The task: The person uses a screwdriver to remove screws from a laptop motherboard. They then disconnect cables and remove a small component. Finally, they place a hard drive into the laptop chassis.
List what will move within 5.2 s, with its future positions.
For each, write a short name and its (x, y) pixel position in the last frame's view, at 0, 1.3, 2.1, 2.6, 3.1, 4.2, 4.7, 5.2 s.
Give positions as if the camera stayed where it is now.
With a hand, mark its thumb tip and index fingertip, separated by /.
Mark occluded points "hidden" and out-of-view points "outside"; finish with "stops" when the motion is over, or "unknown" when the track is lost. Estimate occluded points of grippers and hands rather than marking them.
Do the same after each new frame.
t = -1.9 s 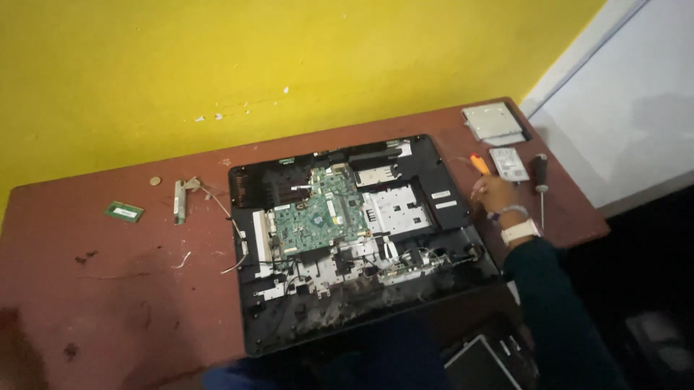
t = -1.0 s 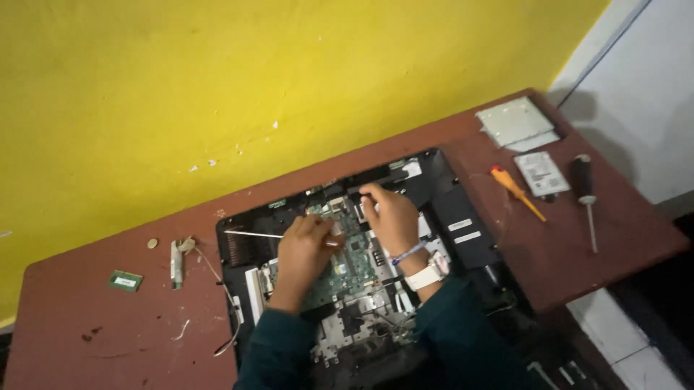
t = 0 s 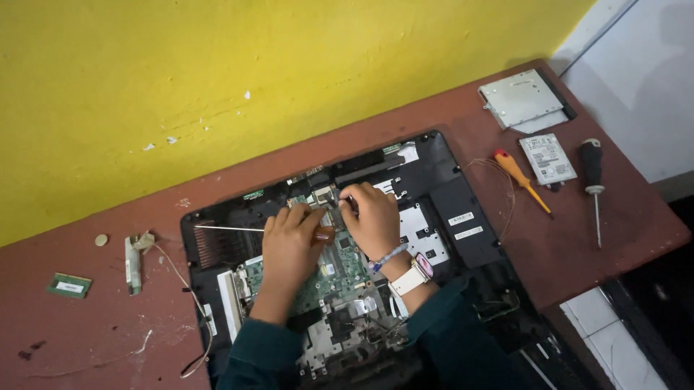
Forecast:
long screwdriver with translucent amber handle: (264, 231) (262, 232) (265, 231) (265, 231) (265, 231) (262, 232) (126, 366) outside
left hand: (323, 239)/(322, 215) (321, 240)/(326, 217) (323, 235)/(323, 226) (322, 232)/(321, 228) (320, 231)/(320, 228) (317, 235)/(319, 231) (140, 368)/(122, 333) outside
right hand: (342, 204)/(342, 199) (341, 203)/(342, 202) (343, 205)/(343, 200) (343, 206)/(342, 199) (333, 221)/(344, 200) (335, 223)/(344, 200) (333, 214)/(341, 195) (333, 207)/(346, 189)

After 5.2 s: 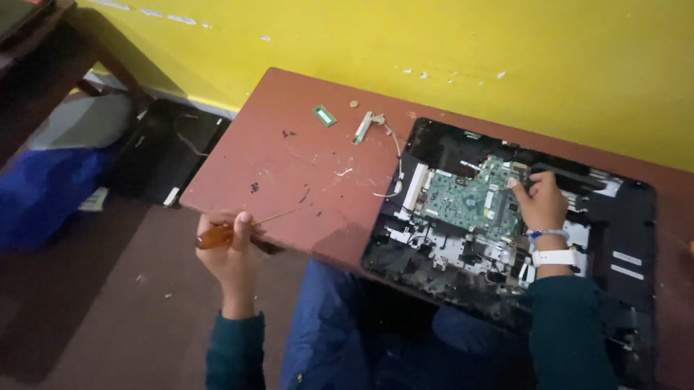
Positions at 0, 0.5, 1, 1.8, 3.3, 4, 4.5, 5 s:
long screwdriver with translucent amber handle: (233, 231) (268, 221) (224, 249) (227, 231) (320, 157) (463, 142) stops
left hand: (244, 208)/(240, 221) (276, 204)/(273, 214) (166, 269)/(199, 264) (186, 228)/(214, 231) (278, 141)/(300, 153) (427, 116)/(439, 130) (432, 120)/(443, 135) (434, 120)/(443, 137)
right hand: (512, 185)/(532, 179) (512, 187)/(531, 183) (515, 186)/(533, 184) (517, 184)/(534, 183) (522, 180)/(530, 175) (550, 169)/(549, 158) (554, 162)/(551, 155) (558, 164)/(554, 158)

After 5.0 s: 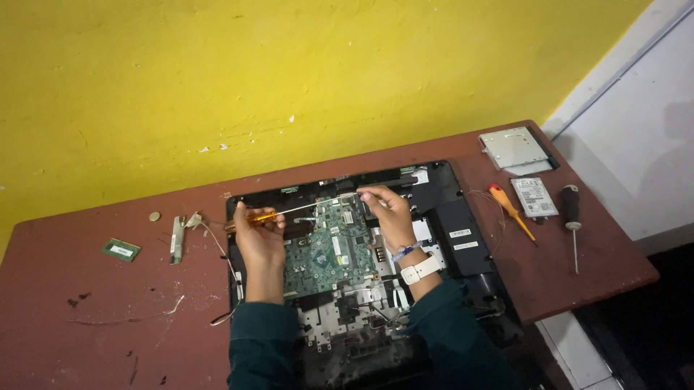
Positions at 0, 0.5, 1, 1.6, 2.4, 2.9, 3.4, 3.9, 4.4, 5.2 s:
right hand: (364, 194)/(358, 189) (357, 199)/(356, 191) (358, 201)/(361, 195) (359, 203)/(357, 200) (364, 198)/(362, 198) (372, 198)/(373, 192) (369, 201)/(370, 192) stops

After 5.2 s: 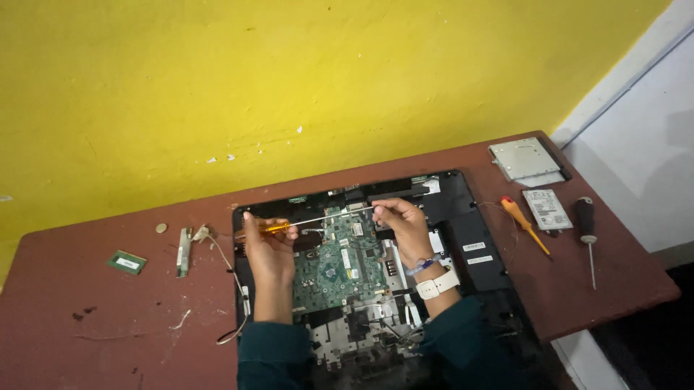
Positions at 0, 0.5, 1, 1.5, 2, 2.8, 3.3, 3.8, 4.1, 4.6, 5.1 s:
right hand: (375, 208)/(373, 201) (370, 216)/(367, 208) (363, 225)/(365, 204) (372, 216)/(371, 208) (369, 220)/(369, 210) (365, 221)/(367, 209) (371, 216)/(370, 209) (372, 214)/(370, 209) (370, 218)/(368, 211) stops

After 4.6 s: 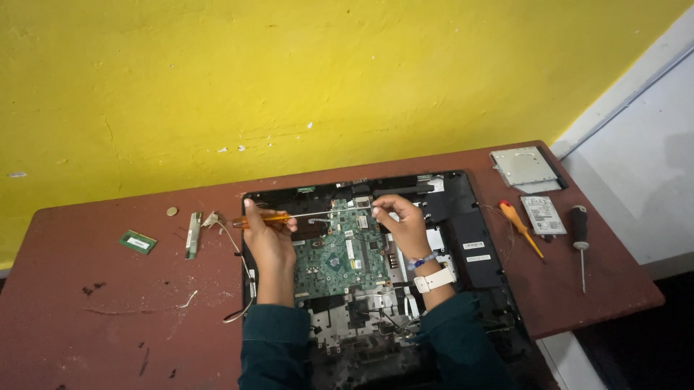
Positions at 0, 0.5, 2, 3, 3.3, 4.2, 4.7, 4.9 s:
long screwdriver with translucent amber handle: (293, 217) (293, 216) (292, 216) (305, 223) (305, 223) (304, 223) (295, 220) (288, 265)
left hand: (243, 202)/(271, 213) (244, 202)/(273, 213) (242, 203)/(271, 214) (302, 201)/(302, 218) (302, 201)/(303, 218) (303, 201)/(303, 217) (304, 204)/(294, 212) (315, 246)/(302, 248)
right hand: (374, 211)/(373, 203) (372, 213)/(374, 205) (380, 207)/(380, 197) (362, 225)/(371, 219) stops

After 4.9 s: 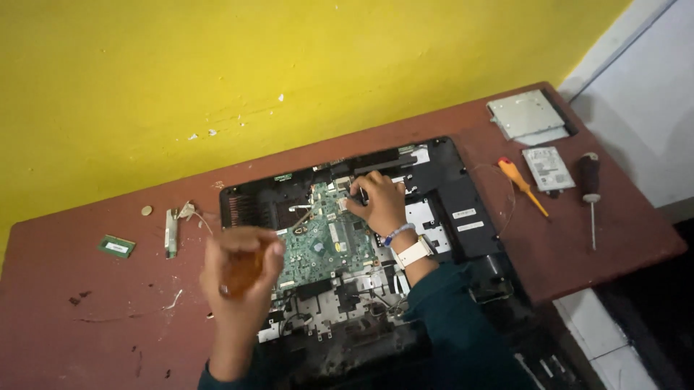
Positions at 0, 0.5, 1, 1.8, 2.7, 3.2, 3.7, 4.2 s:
long screwdriver with translucent amber handle: (247, 266) (272, 271) (274, 269) (277, 269) (313, 293) stops
left hand: (277, 242)/(262, 247) (291, 252)/(278, 262) (292, 252)/(278, 262) (295, 252)/(282, 262) (327, 308)/(321, 305) (318, 302)/(317, 301) stops

